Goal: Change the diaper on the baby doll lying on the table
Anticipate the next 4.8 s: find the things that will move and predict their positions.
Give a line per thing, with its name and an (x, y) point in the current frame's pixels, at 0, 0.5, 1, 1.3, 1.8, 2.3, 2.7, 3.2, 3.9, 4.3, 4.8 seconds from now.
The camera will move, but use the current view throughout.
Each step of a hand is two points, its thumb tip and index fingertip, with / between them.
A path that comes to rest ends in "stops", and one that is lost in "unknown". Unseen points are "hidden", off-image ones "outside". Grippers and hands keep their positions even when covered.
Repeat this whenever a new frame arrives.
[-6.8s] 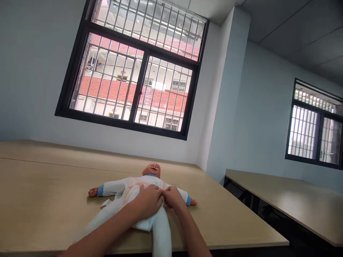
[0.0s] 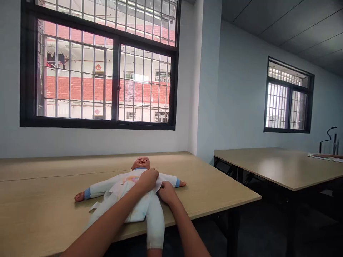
white printed diaper: (131, 191) (131, 196) (129, 194) (131, 194) (128, 194) (128, 196) (127, 195) (127, 195) (132, 201) (135, 200) (136, 200)
left hand: (158, 181)/(156, 178) (158, 188)/(156, 184) (157, 187)/(156, 182) (159, 187)/(156, 183) (155, 193)/(156, 188) (153, 193)/(157, 184) (157, 190)/(156, 180) (156, 183)/(154, 178) (130, 178)/(126, 181) (128, 182)/(127, 183) (128, 182)/(127, 182)

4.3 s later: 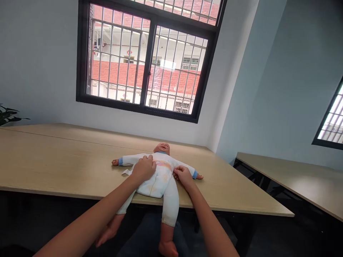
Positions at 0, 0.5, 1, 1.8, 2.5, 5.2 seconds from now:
right hand: (175, 171)/(175, 171) (175, 173)/(174, 173) (175, 173)/(174, 174) (175, 175)/(173, 175) (175, 175)/(174, 176) (144, 171)/(146, 168)

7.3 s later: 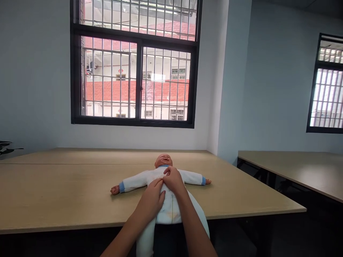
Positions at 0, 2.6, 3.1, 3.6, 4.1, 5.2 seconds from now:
left hand: (162, 191)/(166, 180) (147, 163)/(147, 169) (153, 177)/(152, 168) (150, 175)/(148, 176) (152, 176)/(149, 179) (150, 182)/(147, 182)

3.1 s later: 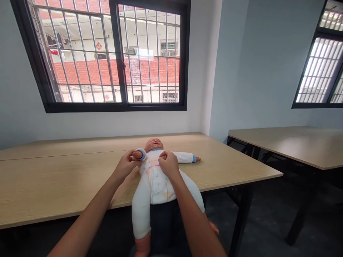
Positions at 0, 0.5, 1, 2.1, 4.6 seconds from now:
left hand: (143, 161)/(142, 153) (140, 159)/(139, 160) (142, 160)/(140, 163) (141, 166)/(138, 166) (147, 154)/(144, 161)
right hand: (162, 160)/(161, 159) (162, 160)/(160, 159) (161, 160)/(160, 159) (161, 160)/(160, 159) (172, 149)/(172, 151)

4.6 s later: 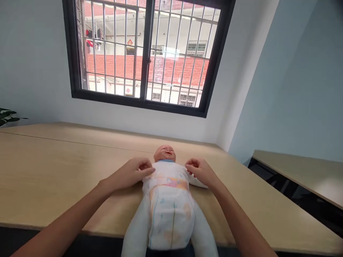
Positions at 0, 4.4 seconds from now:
white printed diaper: (170, 208) (166, 184)
left hand: (155, 169)/(150, 175) (153, 191)/(148, 180)
right hand: (187, 167)/(186, 169) (174, 186)/(175, 179)

